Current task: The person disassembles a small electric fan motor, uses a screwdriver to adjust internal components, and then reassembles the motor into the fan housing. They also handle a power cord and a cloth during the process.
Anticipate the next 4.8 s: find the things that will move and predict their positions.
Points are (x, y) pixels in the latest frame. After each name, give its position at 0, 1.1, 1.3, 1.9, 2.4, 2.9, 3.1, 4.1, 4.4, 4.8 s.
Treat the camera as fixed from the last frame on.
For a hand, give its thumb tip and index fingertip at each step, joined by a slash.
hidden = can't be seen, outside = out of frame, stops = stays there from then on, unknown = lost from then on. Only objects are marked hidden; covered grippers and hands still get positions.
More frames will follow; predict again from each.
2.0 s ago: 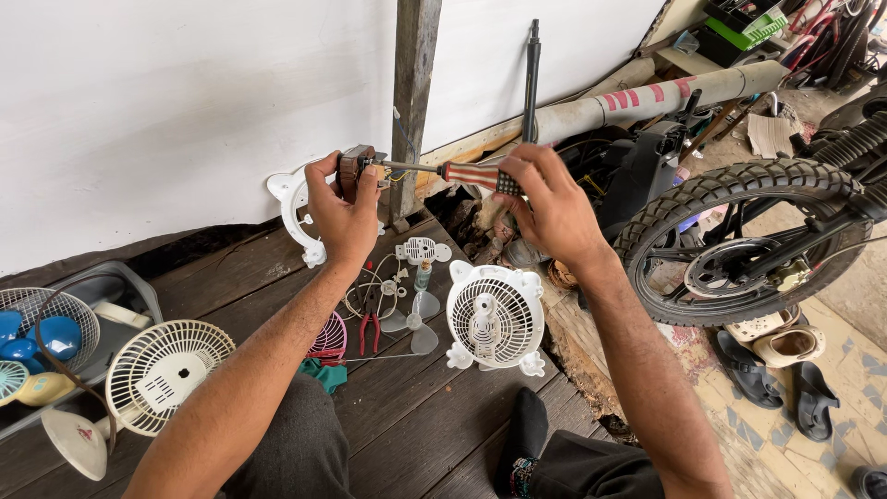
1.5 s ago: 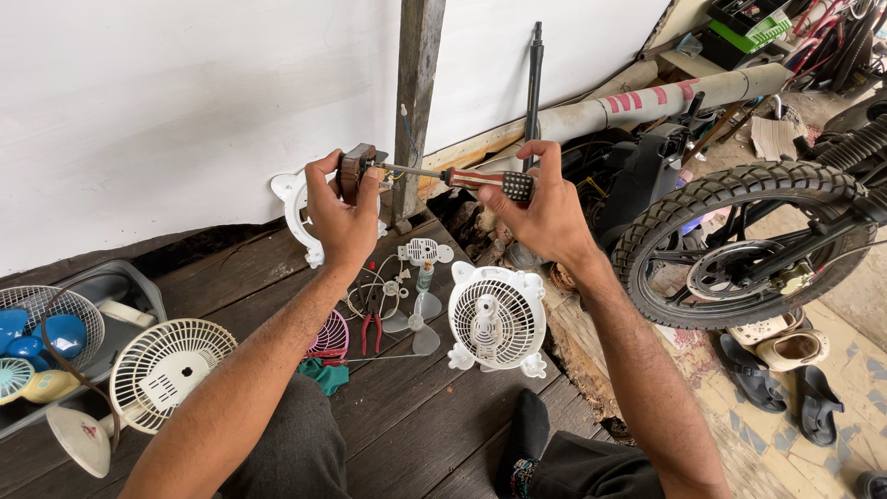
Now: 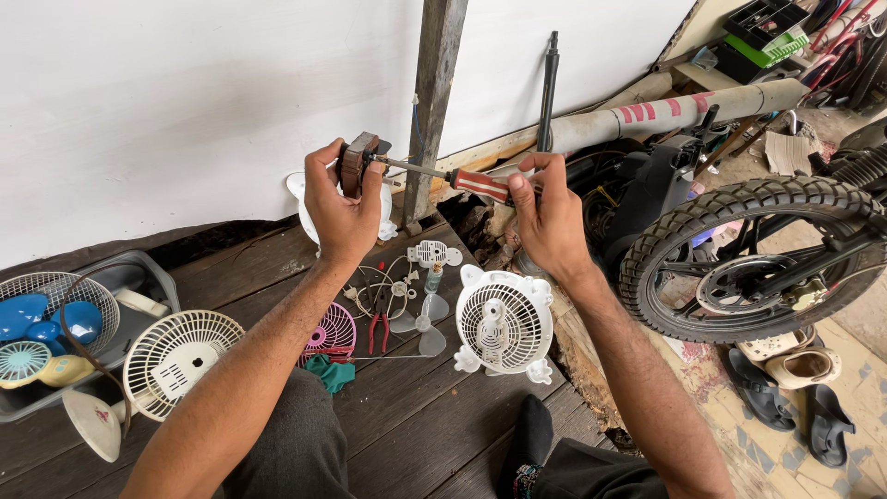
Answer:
small electric fan motor: (360, 162) (381, 169) (382, 169) (367, 163) (372, 160) (368, 163) (370, 161) (328, 162) (314, 164) (307, 167)
flag-pattern screwdriver: (462, 179) (468, 180) (468, 177) (460, 179) (465, 183) (458, 177) (461, 175) (429, 179) (428, 196) (406, 186)
left hand: (375, 166)/(343, 147) (391, 166)/(369, 152) (391, 168)/(369, 154) (375, 164)/(351, 145) (383, 168)/(353, 144) (377, 164)/(353, 145) (378, 166)/(353, 146) (342, 167)/(311, 145) (332, 177)/(296, 148) (319, 173)/(287, 150)
right hand: (514, 179)/(526, 169) (526, 205)/(526, 179) (518, 212)/(528, 172) (508, 206)/(526, 177) (525, 182)/(527, 172) (516, 203)/(507, 181) (502, 207)/(516, 168) (477, 197)/(488, 174) (463, 225)/(481, 197) (446, 215)/(452, 184)

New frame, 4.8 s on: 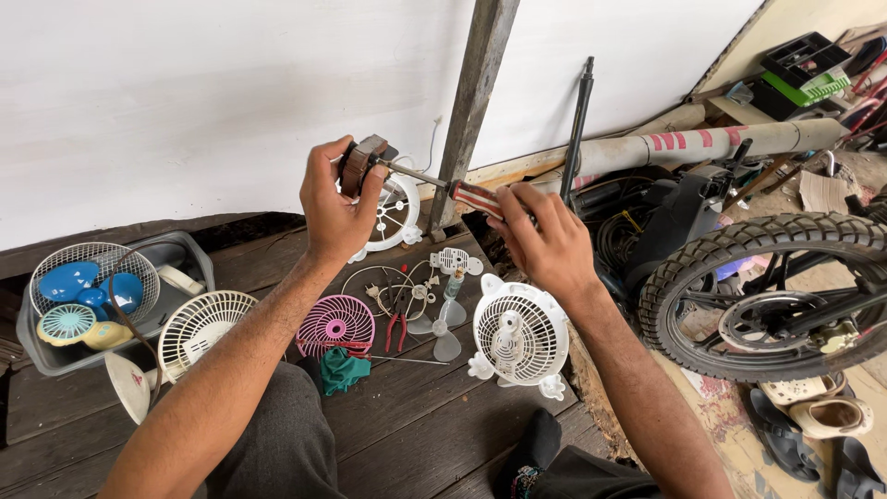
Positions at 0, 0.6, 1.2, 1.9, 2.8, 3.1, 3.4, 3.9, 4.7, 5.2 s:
small electric fan motor: (366, 164) (329, 170) (278, 183) (205, 195) (69, 200) (60, 203) (68, 210) (68, 210) (49, 211) (68, 218)
flag-pattern screwdriver: (459, 190) (429, 220) (380, 210) (327, 218) (232, 221) (225, 220) (222, 212) (233, 233) (219, 226) (220, 237)
left hand: (377, 170)/(350, 145) (343, 186)/(311, 152) (293, 187)/(259, 164) (223, 199)/(178, 176) (98, 212)/(26, 192) (92, 208)/(20, 185) (100, 214)/(31, 189) (101, 222)/(30, 194) (82, 220)/(5, 189) (99, 224)/(30, 194)
right hand: (492, 221)/(503, 192) (474, 223)/(451, 229) (413, 241)/(403, 209) (375, 256)/(377, 221) (282, 207)/(271, 225) (275, 250)/(275, 211) (267, 231)/(259, 196) (278, 225)/(263, 233) (255, 239)/(253, 223) (252, 246)/(235, 233)

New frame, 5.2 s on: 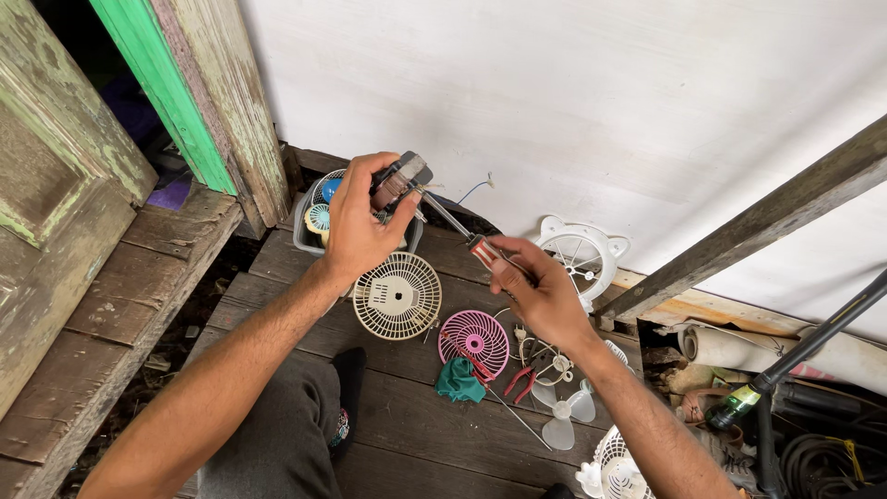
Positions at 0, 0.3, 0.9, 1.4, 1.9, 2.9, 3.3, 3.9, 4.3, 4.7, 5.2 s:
small electric fan motor: (402, 182) (411, 182) (414, 189) (414, 177) (448, 199) (475, 277) (465, 298) (456, 274) (455, 281) (458, 289) (457, 298)
flag-pattern screwdriver: (477, 244) (472, 230) (474, 258) (492, 264) (537, 222) (541, 241) (524, 264) (521, 306) (498, 344) (503, 336) (501, 333)
left hand: (414, 194)/(394, 157) (424, 194)/(409, 156) (422, 205)/(415, 164) (425, 202)/(409, 146) (450, 240)/(460, 216) (451, 319)/(458, 216) (478, 295)/(482, 288) (471, 278)/(466, 271) (466, 281)/(461, 277) (469, 289)/(462, 286) (468, 297)/(460, 295)
right hand: (497, 267)/(487, 245) (484, 271)/(481, 227) (480, 279)/(469, 244) (485, 291)/(494, 285) (511, 243)/(512, 252) (500, 256)/(514, 269) (486, 276)/(494, 284) (508, 318)/(511, 320) (490, 356)/(499, 351) (494, 345)/(508, 344) (494, 345)/(506, 344)

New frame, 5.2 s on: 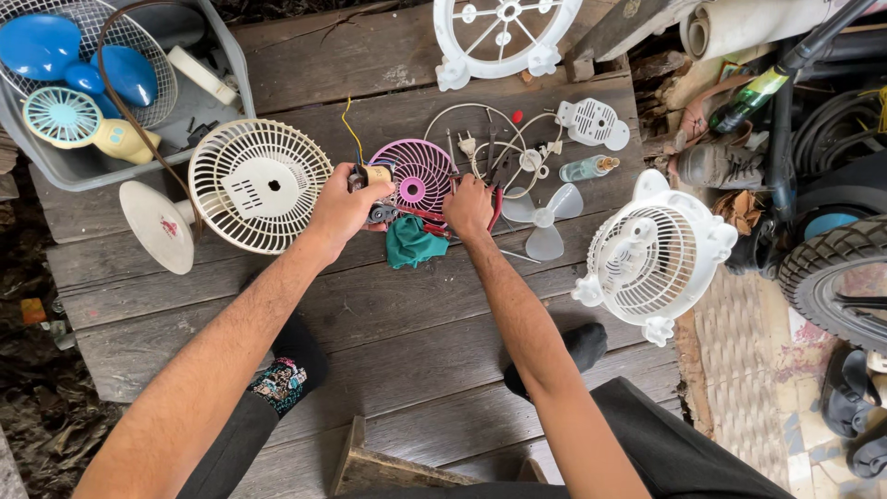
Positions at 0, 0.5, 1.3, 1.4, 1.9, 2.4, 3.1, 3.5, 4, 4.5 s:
small electric fan motor: (374, 191) (406, 191) (562, 230) (578, 240) (622, 260) (633, 260) (656, 265) (696, 266) (741, 277) (694, 274)
flag-pattern screwdriver: (455, 177) (455, 175) (478, 212) stops
white cat-shaped fan housing with grille: (651, 259) (651, 259) (651, 259) (641, 240) (617, 235) (617, 232) (677, 231) (760, 225) (795, 219) (739, 201)
left hand: (391, 185)/(376, 180) (422, 188)/(412, 177) (577, 236)/(566, 216) (591, 245)/(579, 223) (638, 263)/(622, 246) (649, 266)/(633, 248) (666, 259)/(663, 247) (687, 261)/(713, 228) (732, 314)/(746, 209) (713, 315)/(696, 206)
right hand: (451, 195)/(466, 185) (459, 193)/(474, 177) (672, 235)/(699, 215) (682, 249)/(711, 233) (669, 278)/(704, 274) (685, 276)/(686, 273) (779, 263)/(773, 253) outside outside outside

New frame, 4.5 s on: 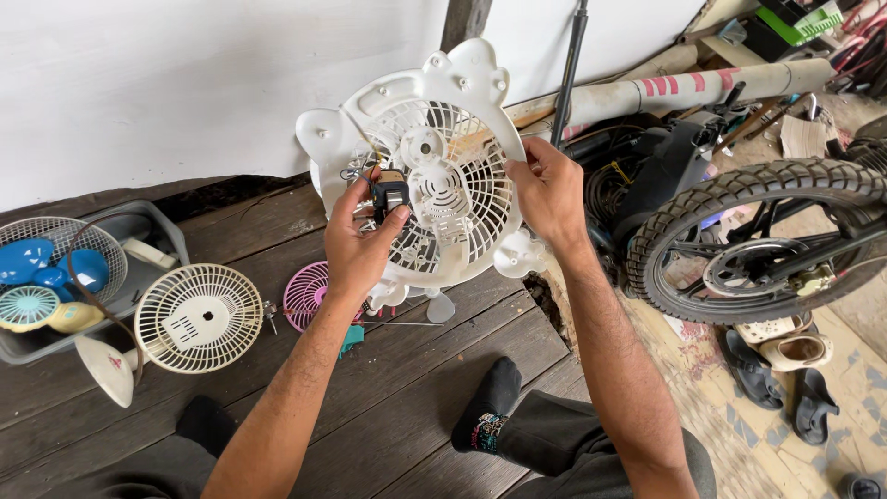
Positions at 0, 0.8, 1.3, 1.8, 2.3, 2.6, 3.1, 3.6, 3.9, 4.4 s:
small electric fan motor: (391, 197) (357, 191) (345, 186) (368, 190) (373, 212) (368, 229) (364, 233) (366, 200) (357, 180) (354, 163)
white cat-shaped fan housing with grille: (427, 180) (353, 183) (341, 183) (362, 171) (353, 184) (351, 195) (353, 199) (370, 172) (365, 153) (360, 136)
left hand: (405, 211)/(377, 171) (392, 202)/(321, 163) (378, 196)/(311, 160) (372, 221)/(360, 164) (348, 201)/(378, 196) (355, 226)/(386, 214) (340, 233)/(389, 215) (337, 172)/(327, 136) (307, 173)/(279, 152) (298, 208)/(223, 210)
right hand: (513, 162)/(514, 149) (462, 183)/(457, 174) (444, 197)/(438, 194) (465, 186)/(457, 181) (458, 188)/(450, 189) (455, 192)/(443, 188) (451, 198)/(439, 193) (460, 197)/(449, 191) (451, 192)/(445, 180) (446, 191)/(445, 181)

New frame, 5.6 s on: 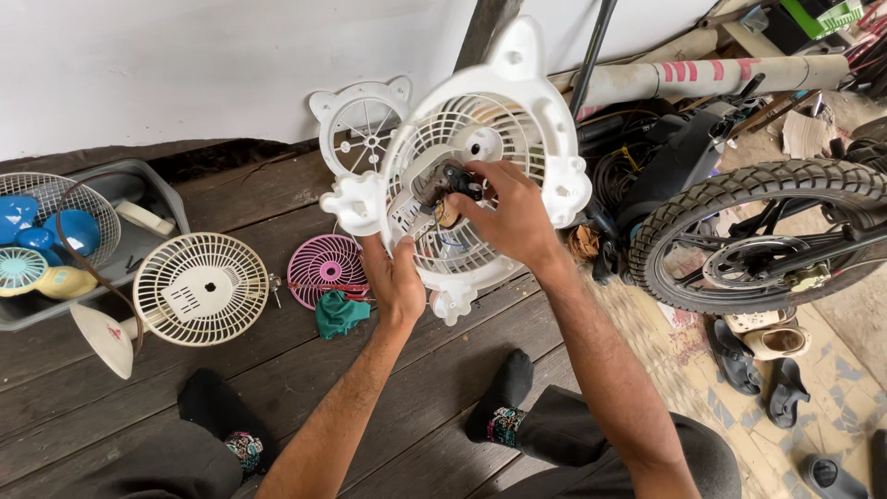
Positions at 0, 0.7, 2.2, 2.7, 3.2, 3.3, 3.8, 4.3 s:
small electric fan motor: (453, 191) (464, 195) (479, 189) (477, 187) (470, 185) (468, 185) (462, 189) (450, 190)
white cat-shaped fan housing with grille: (471, 180) (493, 179) (512, 185) (510, 180) (503, 175) (500, 174) (488, 176) (470, 171)
left hand: (406, 242)/(387, 201) (417, 236)/(403, 202) (422, 238)/(417, 198) (421, 240)/(408, 189) (414, 237)/(405, 190) (412, 237)/(400, 187) (403, 236)/(396, 193) (387, 226)/(383, 179)
right hand: (453, 200)/(467, 164) (476, 196)/(490, 169) (487, 194)/(511, 168) (485, 191)/(511, 165) (477, 188)/(502, 162) (474, 189)/(497, 160) (462, 208)/(484, 160) (478, 232)/(463, 156)

